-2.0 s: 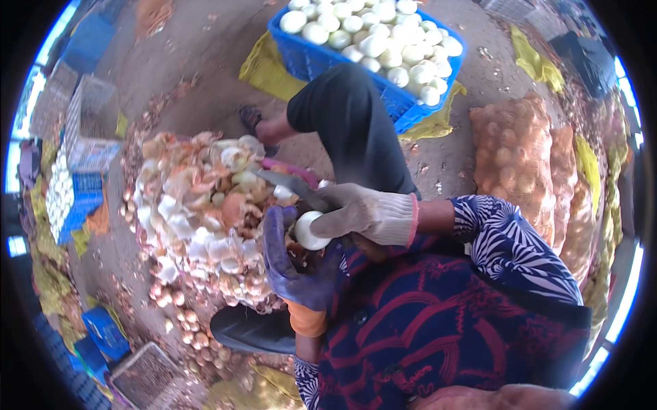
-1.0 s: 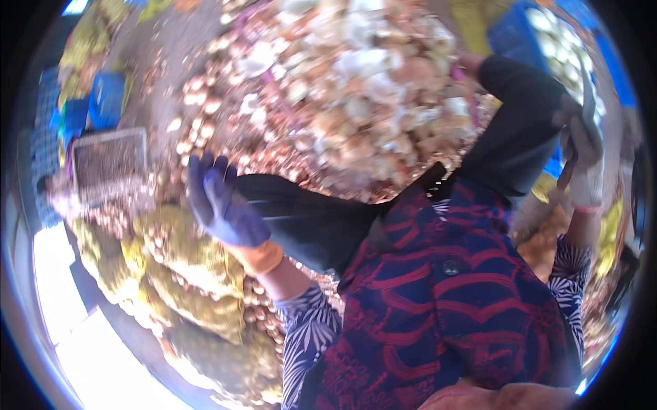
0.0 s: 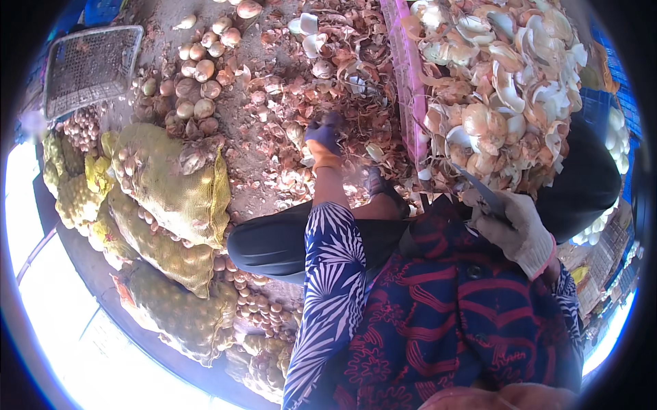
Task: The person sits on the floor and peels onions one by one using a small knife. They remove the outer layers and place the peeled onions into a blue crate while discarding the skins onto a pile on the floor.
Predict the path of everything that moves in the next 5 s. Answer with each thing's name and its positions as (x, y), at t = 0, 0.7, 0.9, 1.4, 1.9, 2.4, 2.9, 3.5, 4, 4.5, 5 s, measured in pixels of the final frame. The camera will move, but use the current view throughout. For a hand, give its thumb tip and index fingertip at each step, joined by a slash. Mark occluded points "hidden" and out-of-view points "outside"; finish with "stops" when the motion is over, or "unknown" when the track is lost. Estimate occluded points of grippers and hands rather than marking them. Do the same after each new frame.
small knife: (486, 193) (477, 122) (518, 128) (504, 170) (464, 203) (562, 163) (530, 218) (472, 186) (503, 184) (526, 176) (496, 212)
onion: hidden (447, 151) (485, 163) (475, 209) (474, 198) (483, 203) (494, 208) (481, 195) (496, 195) (476, 184) (469, 205)
left hand: (328, 115)/(324, 111) (413, 140)/(420, 133) (411, 149)/(365, 111) (477, 221)/(471, 168) (486, 219)/(474, 173) (490, 225)/(482, 179) (488, 219)/(484, 174) (486, 210)/(483, 167) (502, 214)/(502, 197) (480, 196)/(475, 161) (480, 227)/(470, 176)
right hand: (477, 225)/(474, 204) (454, 170)/(448, 128) (502, 177)/(486, 139) (507, 211)/(479, 181) (487, 208)/(490, 183) (556, 164)/(556, 151) (510, 223)/(524, 189) (492, 206)/(499, 176) (516, 183)/(516, 156) (518, 177)/(531, 152) (517, 225)/(515, 204)

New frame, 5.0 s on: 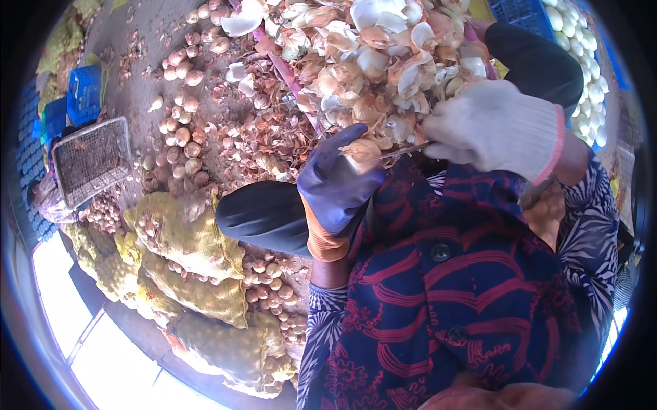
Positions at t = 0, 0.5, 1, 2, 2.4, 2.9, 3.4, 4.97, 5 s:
small knife: (411, 150) (401, 145) (425, 116) (399, 96) (389, 88) (421, 94) (465, 74) (561, 93) (576, 93)
onion: (362, 156) (353, 142) (369, 146) (377, 127) (379, 120) (388, 122) (425, 101) (534, 136) (544, 135)
left hand: (384, 171)/(356, 130) (371, 150)/(353, 127) (389, 160)/(370, 131) (377, 141)/(359, 112) (392, 138)/(353, 98) (384, 127)/(375, 105) (424, 96)/(392, 54) (448, 95)/(448, 73) (441, 83)/(439, 58)
right hand: (442, 152)/(433, 133) (432, 147)/(426, 124) (430, 146)/(416, 120) (356, 100)/(363, 85) (386, 136)/(390, 102) (404, 136)/(403, 91) (448, 128)/(427, 76) (553, 158)/(523, 57) (569, 153)/(533, 51)

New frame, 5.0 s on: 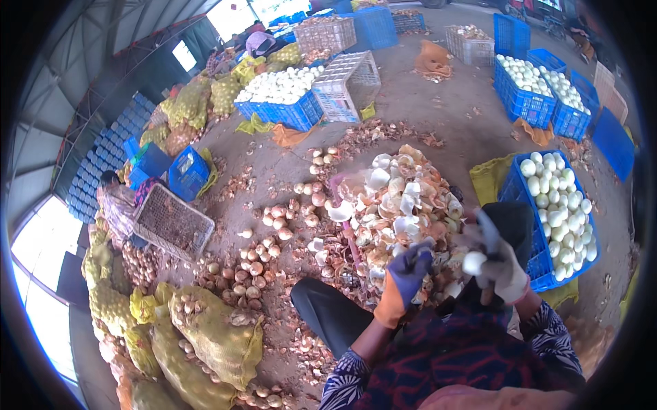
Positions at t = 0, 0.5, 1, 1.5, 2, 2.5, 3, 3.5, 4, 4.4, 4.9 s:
small knife: (490, 234) (573, 198) hidden hidden hidden (397, 267) (394, 286) (459, 240) (421, 260) (406, 289) (406, 291)
onion: hidden hidden hidden hidden hidden (322, 258) (382, 279) (401, 288) (395, 283) (403, 288) (412, 289)
left hand: (428, 256)/(430, 245) (354, 251)/(334, 232) (313, 254)/(295, 239) (288, 261)/(283, 257) (324, 317)/(320, 319) (320, 268)/(321, 253) (392, 282)/(387, 268) (410, 295)/(402, 276) (403, 287)/(390, 270) (412, 293)/(402, 275) (422, 296)/(408, 274)
right hand: (484, 263)/(469, 226) (563, 204)/(569, 199) (569, 185)/(576, 189) (541, 170)/(547, 163) (471, 229)/(473, 227) (390, 269)/(382, 258) (410, 288)/(399, 273) (448, 247)/(439, 240) (416, 277)/(412, 260) (424, 295)/(421, 281) (430, 297)/(429, 285)

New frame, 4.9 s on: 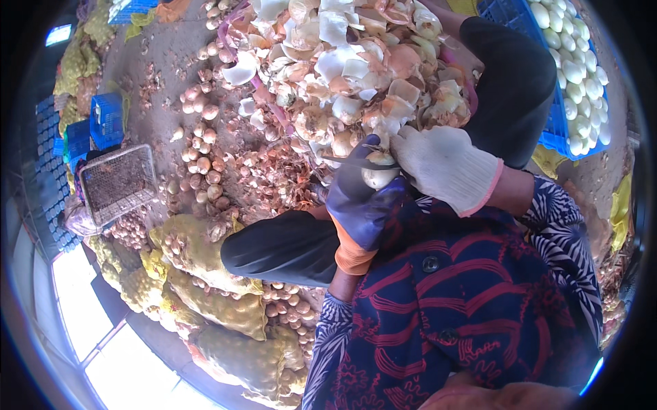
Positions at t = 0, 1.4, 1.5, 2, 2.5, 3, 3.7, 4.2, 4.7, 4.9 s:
small knife: (372, 165) (388, 174) (384, 171) (426, 162) (379, 123) (369, 146) (361, 150) (389, 113) (562, 67) (604, 84)
onion: (379, 170) (346, 173) (343, 171) (357, 174) (354, 165) (356, 164) (367, 155) (383, 143) (540, 85) hidden
left hand: (398, 182)/(367, 143) (364, 181)/(344, 155) (359, 178)/(341, 158) (367, 184)/(351, 155) (360, 181)/(343, 148) (359, 176)/(344, 150) (375, 169)/(354, 138) (378, 151)/(369, 129) (380, 91)/(345, 44) (388, 90)/(345, 38)
right hand: (410, 170)/(405, 150) (424, 175)/(415, 154) (421, 174)/(413, 150) (438, 178)/(436, 163) (374, 158)/(375, 144) (372, 160)/(364, 143) (369, 174)/(364, 140) (389, 160)/(383, 122) (542, 89)/(531, 64) (589, 86)/(588, 81)

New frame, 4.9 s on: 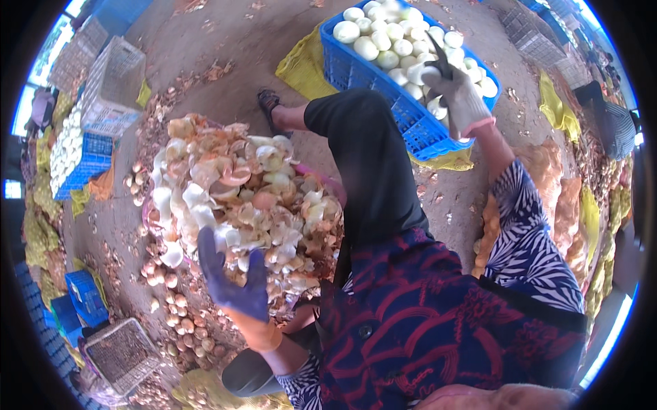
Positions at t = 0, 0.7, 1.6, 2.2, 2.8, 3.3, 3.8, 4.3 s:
small knife: (440, 57) (367, 69) (267, 183) (274, 300) (285, 301) (307, 217) (282, 271) (293, 285)
onion: hidden hidden (196, 316) (263, 321) (277, 307) (313, 320) (273, 301) (283, 294)
left hand: (254, 250)/(207, 232) (175, 332)/(173, 329) (198, 324)/(189, 310) (270, 328)/(247, 310) (285, 315)/(262, 294) (308, 341)/(305, 294) (270, 306)/(260, 284) (295, 295)/(269, 280)
right hand: (426, 79)/(426, 71) (358, 56)/(354, 54) (296, 208)/(276, 222) (287, 309)/(270, 295) (302, 283)/(274, 276) (300, 223)/(293, 217) (288, 287)/(271, 273) (315, 284)/(298, 270)

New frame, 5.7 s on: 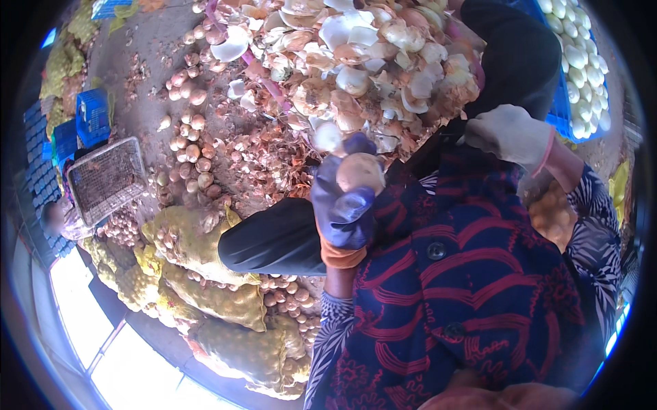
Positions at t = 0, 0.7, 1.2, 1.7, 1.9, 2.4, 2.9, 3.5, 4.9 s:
small knife: (459, 140) (393, 151) (432, 146) (395, 100) (394, 117) (381, 129) (392, 93) (412, 59) outside
onion: (359, 174) (358, 155) (373, 164) (375, 167) (359, 152) (366, 153) (364, 137) (384, 118) (366, 148)
left hand: (359, 189)/(361, 147) (377, 162)/(351, 140) (394, 181)/(368, 139) (393, 181)/(366, 124) (371, 160)/(355, 129) (382, 160)/(354, 118) (378, 143)/(340, 102) (391, 143)/(370, 94) (373, 173)/(347, 106)
right hand: (468, 142)/(471, 136) (433, 158)/(425, 141) (449, 148)/(454, 133) (392, 132)/(381, 132) (380, 134)/(373, 128) (382, 158)/(378, 134) (385, 125)/(374, 99) (386, 95)/(377, 89) (375, 50)/(365, 41)

